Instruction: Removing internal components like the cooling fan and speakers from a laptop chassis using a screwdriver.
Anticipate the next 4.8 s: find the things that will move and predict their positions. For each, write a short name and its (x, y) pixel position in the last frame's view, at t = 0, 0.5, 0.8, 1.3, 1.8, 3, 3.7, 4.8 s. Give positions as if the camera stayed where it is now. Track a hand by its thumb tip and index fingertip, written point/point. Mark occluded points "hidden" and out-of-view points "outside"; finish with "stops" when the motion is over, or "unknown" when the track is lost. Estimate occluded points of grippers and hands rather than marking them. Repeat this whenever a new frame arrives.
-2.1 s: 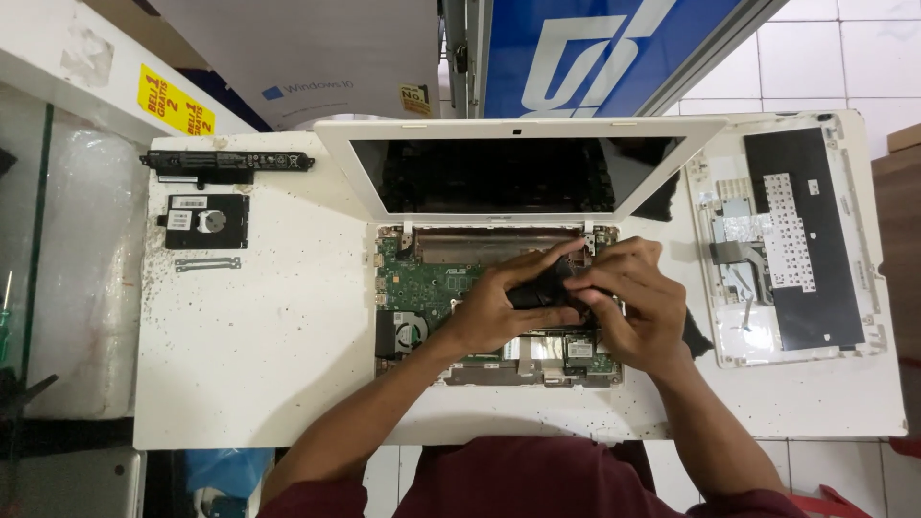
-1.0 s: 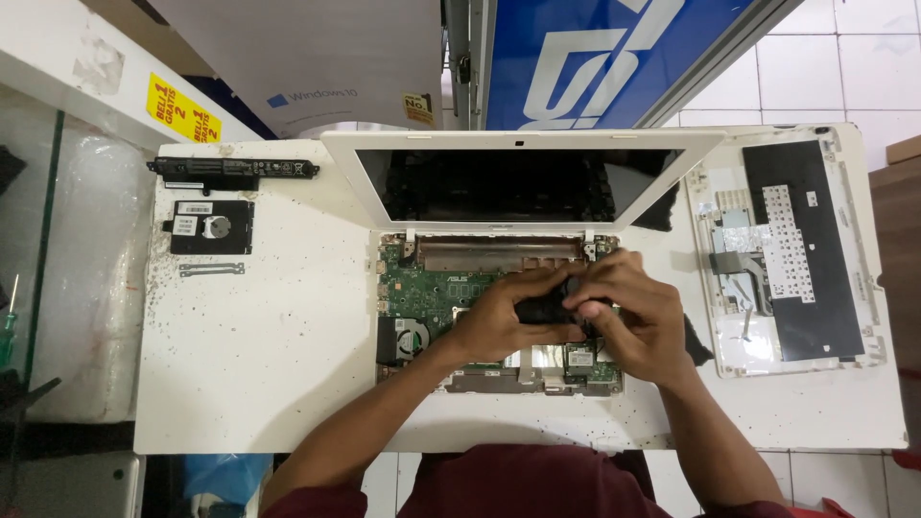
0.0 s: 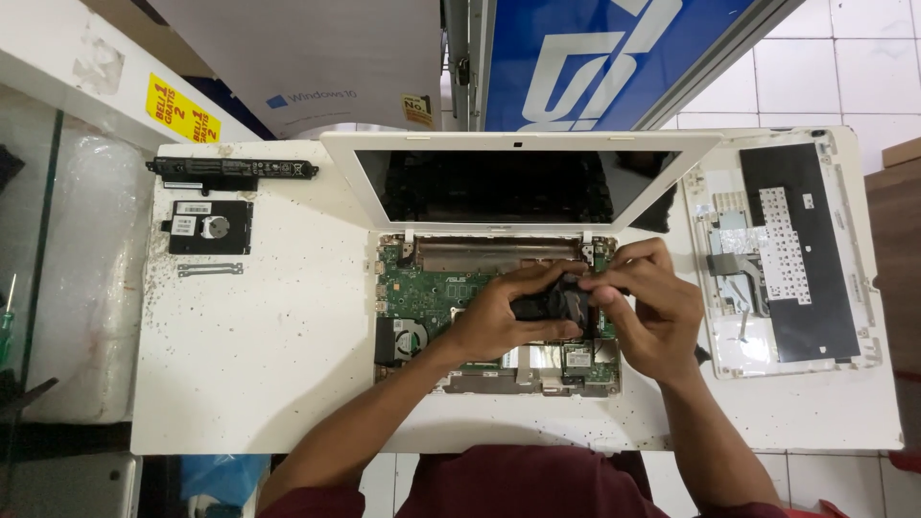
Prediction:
right hand: (594, 290)/(581, 288) (580, 288)/(571, 286) (579, 291)/(568, 289) (575, 299)/(559, 290) (590, 282)/(574, 278) (595, 280)/(578, 276) (591, 278)/(575, 279) (578, 306)/(562, 309)

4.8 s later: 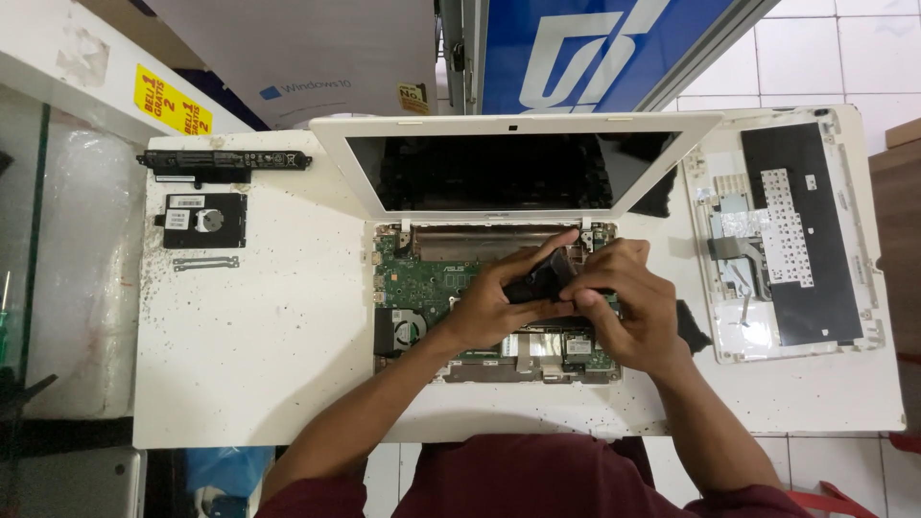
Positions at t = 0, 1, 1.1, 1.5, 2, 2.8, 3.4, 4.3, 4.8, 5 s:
black plastic speaker module: (541, 281) (544, 282) (543, 281) (540, 281) (551, 287) (549, 289) (547, 282) (551, 276) (541, 254) (551, 257)
thin black hand tool: hidden hidden hidden hidden (615, 257) (602, 268) (603, 273) (620, 267) (619, 250) (621, 247)
left hand: (567, 310)/(570, 233) (568, 313)/(571, 234) (570, 315)/(569, 235) (566, 313)/(571, 234) (571, 320)/(578, 239) (573, 316)/(573, 235) (567, 309)/(573, 227) (569, 299)/(575, 244) (560, 285)/(552, 232) (562, 284)/(554, 237)
right hand: (577, 292)/(561, 296) (605, 286)/(582, 291) (614, 287)/(583, 289) (580, 306)/(557, 309) (608, 263)/(596, 257) (593, 272)/(574, 269) (593, 275)/(576, 271) (608, 268)/(584, 271) (625, 246)/(598, 241) (619, 247)/(593, 242)

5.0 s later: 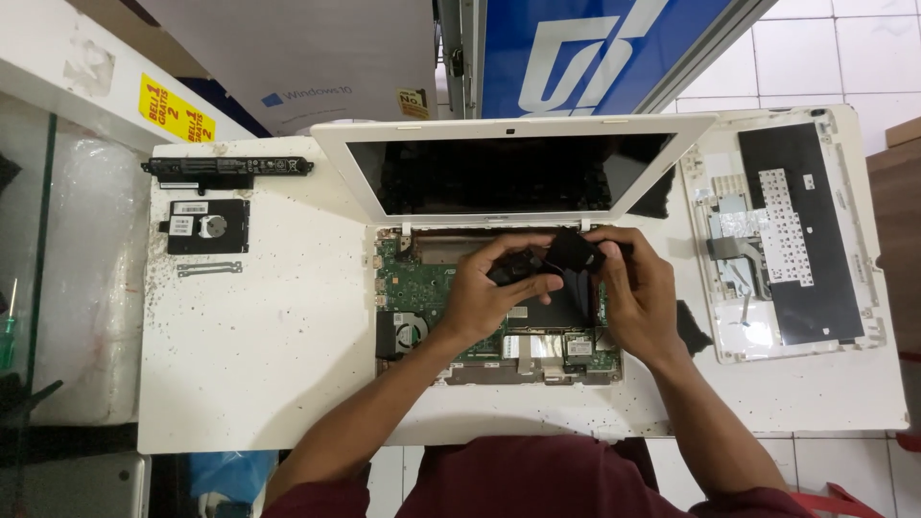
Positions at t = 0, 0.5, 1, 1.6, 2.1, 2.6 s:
black plastic speaker module: (547, 258) (551, 258) (564, 246) (542, 251) (539, 258) (533, 259)
left hand: (558, 284)/(550, 238) (556, 276)/(552, 240) (521, 247)/(543, 241) (529, 253)/(542, 246) (538, 273)/(533, 268) (537, 269)/(535, 267)
right hand: (614, 246)/(589, 242) (600, 239)/(605, 237) (614, 237)/(625, 234) (613, 241)/(618, 228) (619, 256)/(596, 242) (601, 250)/(584, 245)

